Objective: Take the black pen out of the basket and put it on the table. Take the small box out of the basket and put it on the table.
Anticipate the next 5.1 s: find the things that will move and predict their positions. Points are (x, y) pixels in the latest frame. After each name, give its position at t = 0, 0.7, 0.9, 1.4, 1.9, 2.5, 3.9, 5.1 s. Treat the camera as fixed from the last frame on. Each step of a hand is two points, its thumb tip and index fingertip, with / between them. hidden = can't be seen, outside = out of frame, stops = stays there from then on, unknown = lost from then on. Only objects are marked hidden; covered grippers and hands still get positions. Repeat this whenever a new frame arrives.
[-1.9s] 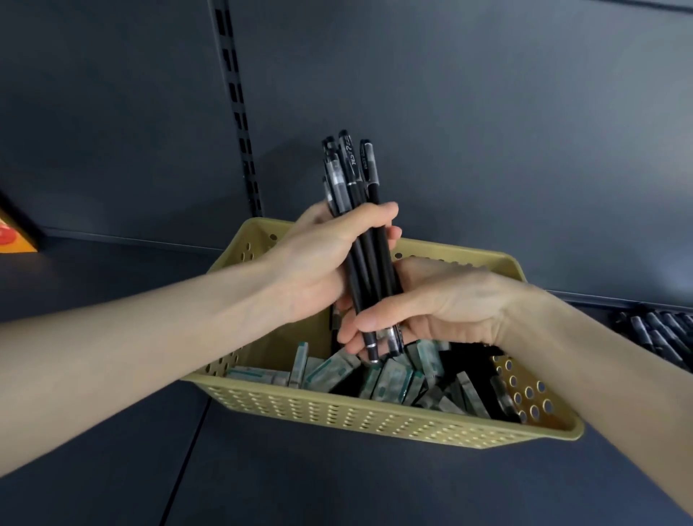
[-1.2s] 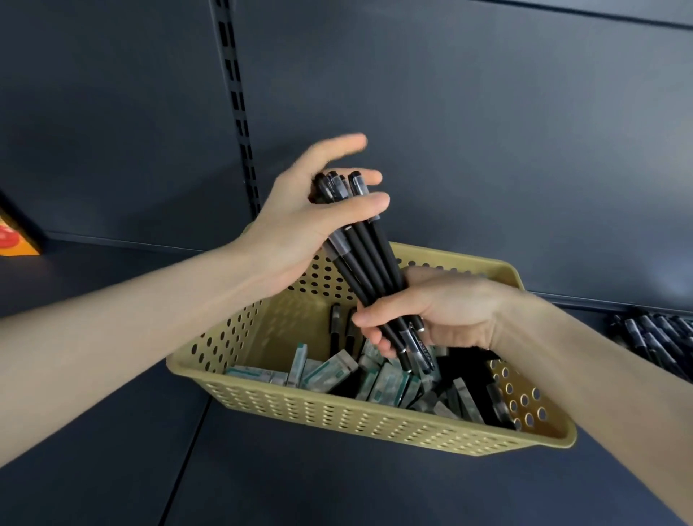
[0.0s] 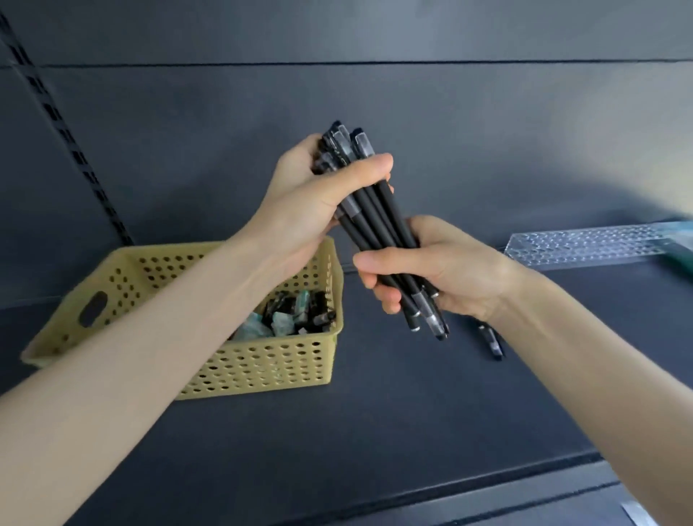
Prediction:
bundle of black pens: (379, 228) (552, 280) (523, 274) (506, 287) (496, 293) (517, 294) hidden hidden
small white and teal boxes: (197, 351) (197, 351) (197, 351) (197, 351) (197, 351) (197, 351) (197, 351) (174, 357)
small white and teal boxes: hidden hidden hidden hidden hidden hidden (243, 340) (227, 348)
left hand: (386, 165)/(366, 157) (558, 232)/(531, 207) (528, 230)/(510, 212) (505, 247)/(483, 236) (480, 281)/(450, 268) (489, 257)/(479, 258) (213, 314)/(219, 309) (185, 355)/(190, 344)
right hand: (358, 266)/(369, 267) (532, 294)/(525, 289) (507, 278)/(502, 266) (501, 281)/(505, 266) (505, 288)/(504, 260) (523, 248)/(512, 245) (224, 315)/(226, 299) (214, 350)/(212, 342)

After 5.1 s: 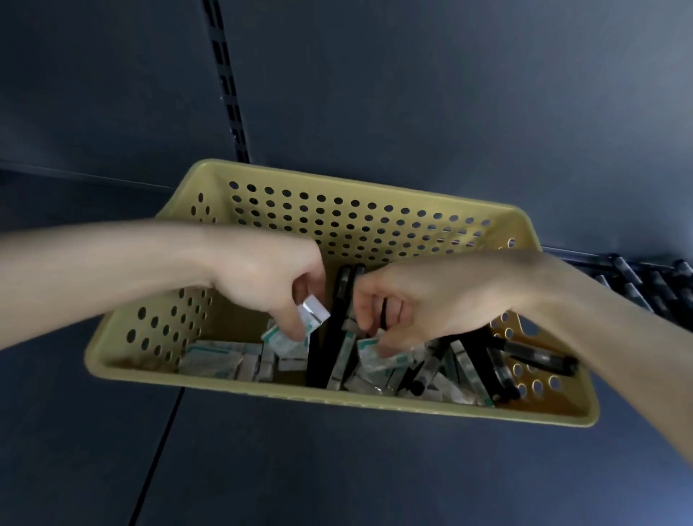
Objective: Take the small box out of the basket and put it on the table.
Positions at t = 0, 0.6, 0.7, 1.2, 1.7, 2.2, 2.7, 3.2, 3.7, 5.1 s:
small white and teal boxes: (297, 330) (294, 355) (295, 354) (307, 307) (313, 306) (333, 259) outside outside outside outside
small white and teal boxes: (384, 356) (379, 369) (380, 366) (378, 304) (373, 309) (405, 261) outside hidden outside outside
left hand: (314, 335)/(312, 313) (311, 363)/(309, 330) (311, 364)/(312, 331) (318, 316)/(327, 285) (326, 318)/(337, 283) (352, 260)/(344, 227) outside outside outside outside
right hand: (363, 352)/(355, 333) (363, 363)/(375, 349) (367, 371)/(374, 350) (367, 301)/(357, 283) (363, 319)/(360, 286) (394, 258)/(396, 236) outside unknown

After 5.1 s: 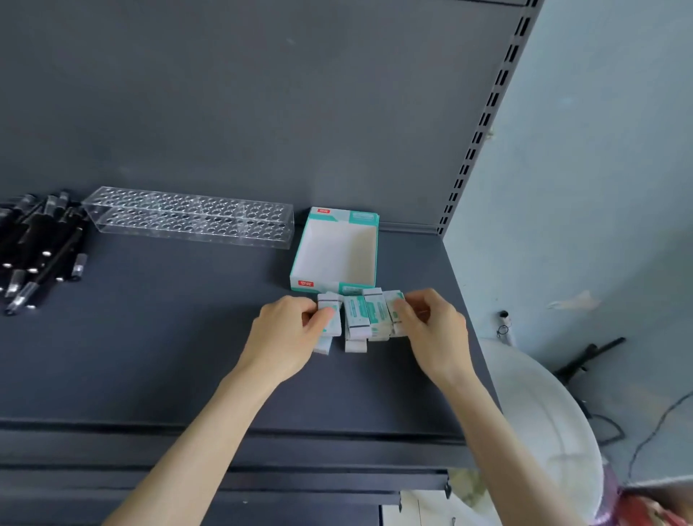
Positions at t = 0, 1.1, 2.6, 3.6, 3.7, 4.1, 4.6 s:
small white and teal boxes: (329, 321) (141, 387) hidden hidden hidden hidden hidden
small white and teal boxes: (392, 313) (175, 392) hidden hidden hidden hidden hidden
left hand: (328, 304)/(316, 331) outside outside outside outside outside outside
right hand: (398, 295)/(400, 303) outside outside outside outside outside outside

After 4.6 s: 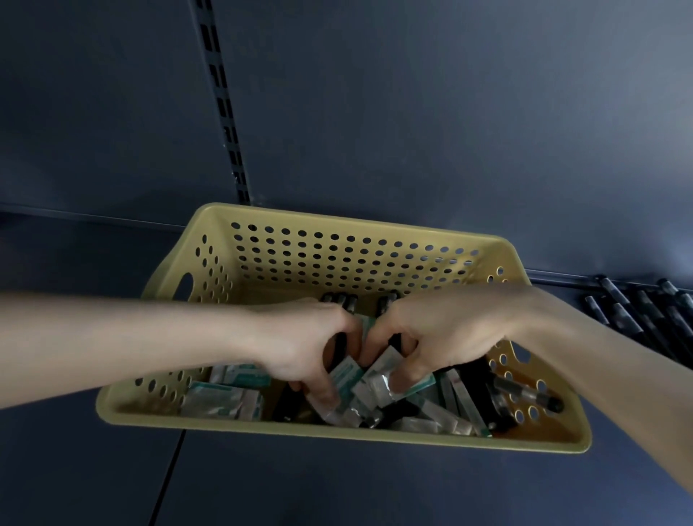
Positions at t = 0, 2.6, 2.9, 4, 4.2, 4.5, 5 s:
small white and teal boxes: (339, 385) hidden (328, 365) (637, 349) outside outside outside
small white and teal boxes: (396, 383) (417, 339) (415, 340) outside outside hidden outside
right hand: (378, 377)/(350, 354) (397, 343)/(408, 321) (397, 343)/(409, 320) outside outside unknown

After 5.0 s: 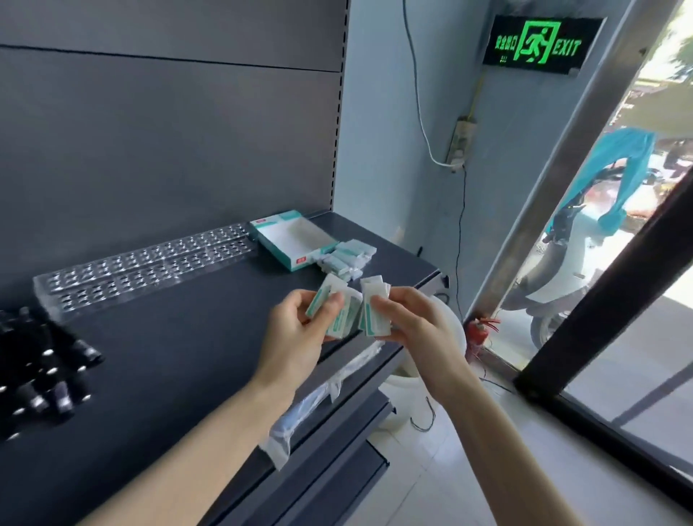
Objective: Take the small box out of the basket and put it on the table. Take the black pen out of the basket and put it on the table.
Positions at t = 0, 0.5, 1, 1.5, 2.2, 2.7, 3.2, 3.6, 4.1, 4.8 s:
small white and teal boxes: (336, 306) (324, 270) (313, 271) (317, 274) (326, 272) hidden hidden hidden hidden hidden
small white and teal boxes: (376, 307) (384, 239) (375, 236) (372, 240) (374, 238) (394, 226) hidden hidden hidden hidden
left hand: (339, 292)/(332, 300) (324, 262)/(320, 268) (311, 258)/(307, 274) (307, 258)/(303, 268) (319, 255)/(309, 265) (255, 297)/(244, 286) outside unknown
right hand: (375, 296)/(370, 296) (377, 235)/(372, 236) (362, 236)/(376, 243) (364, 235)/(365, 248) (368, 234)/(363, 237) (313, 251)/(302, 242) outside unknown

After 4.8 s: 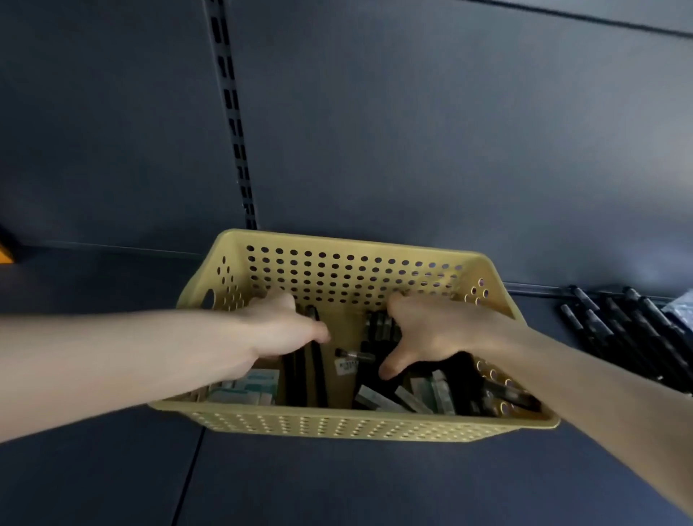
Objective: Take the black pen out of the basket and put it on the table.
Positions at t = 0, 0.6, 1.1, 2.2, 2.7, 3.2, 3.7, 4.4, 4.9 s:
bundle of black pens: (374, 347) (342, 354) (327, 344) (372, 276) (465, 271) (497, 272) (459, 279) (579, 312) (563, 305)
single black pen: (366, 357) (366, 357) (366, 357) (366, 357) (366, 357) (406, 364) (442, 301) (595, 322) (573, 315)
small bunch of black pens: hidden hidden hidden (461, 380) (461, 380) (461, 380) (461, 380) (454, 362) (453, 352)
left hand: (329, 332)/(293, 299) (355, 313)/(341, 322) (349, 323)/(339, 314) (411, 218)/(399, 223) (401, 249)/(402, 250) (371, 362)/(368, 353) (407, 261)/(405, 232) (452, 338)/(439, 337) (470, 340)/(449, 323)
right hand: (374, 371)/(393, 339) (358, 360)/(371, 322) (356, 365)/(330, 340) (357, 330)/(358, 325) (422, 283)/(443, 294) (451, 278)/(472, 304) (422, 296)/(410, 312) (530, 316)/(549, 333) (511, 308)/(542, 331)

